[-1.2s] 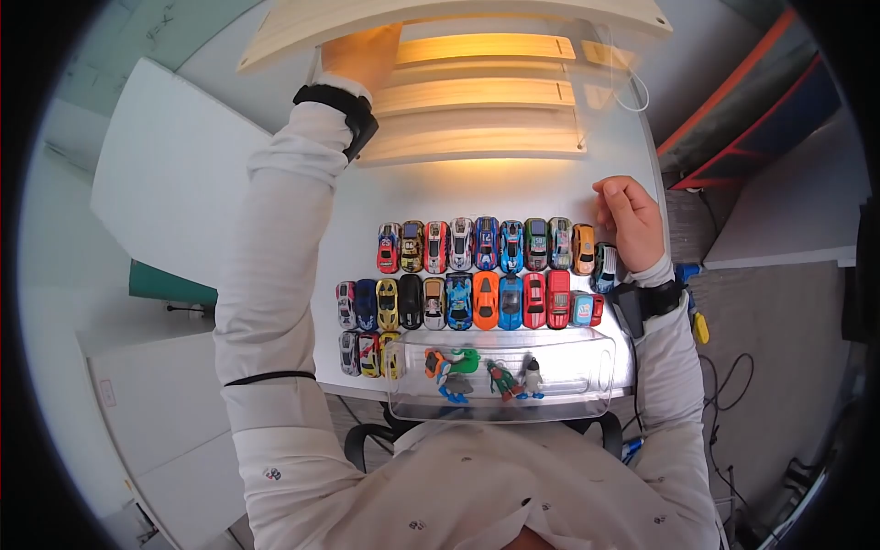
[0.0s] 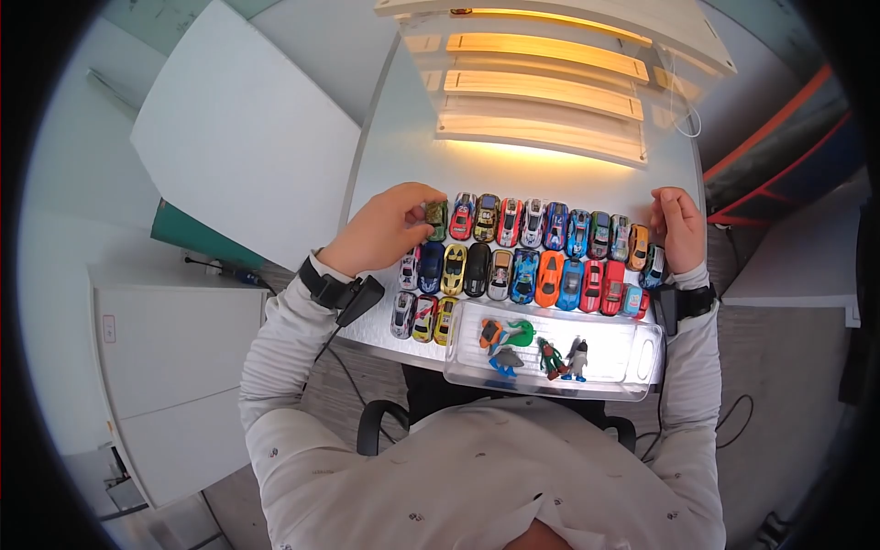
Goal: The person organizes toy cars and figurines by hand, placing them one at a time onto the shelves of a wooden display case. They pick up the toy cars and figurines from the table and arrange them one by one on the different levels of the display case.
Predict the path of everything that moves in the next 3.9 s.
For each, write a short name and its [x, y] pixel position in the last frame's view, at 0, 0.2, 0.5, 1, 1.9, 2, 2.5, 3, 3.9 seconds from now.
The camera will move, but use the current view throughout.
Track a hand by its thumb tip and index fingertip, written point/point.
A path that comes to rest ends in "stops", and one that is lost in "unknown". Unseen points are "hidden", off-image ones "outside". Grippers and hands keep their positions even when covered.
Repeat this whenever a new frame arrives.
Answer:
red and white toy car: [462, 11] [462, 11] [462, 11] [444, 60] [411, 170] [395, 191] [412, 221] stops
left hand: [427, 232]/[442, 198] [433, 232]/[451, 197] [431, 216]/[444, 182] [482, 43]/[485, 31] [401, 200]/[416, 180] [391, 223]/[405, 203] [404, 227]/[414, 200] [399, 285]/[385, 228] [431, 305]/[415, 255]

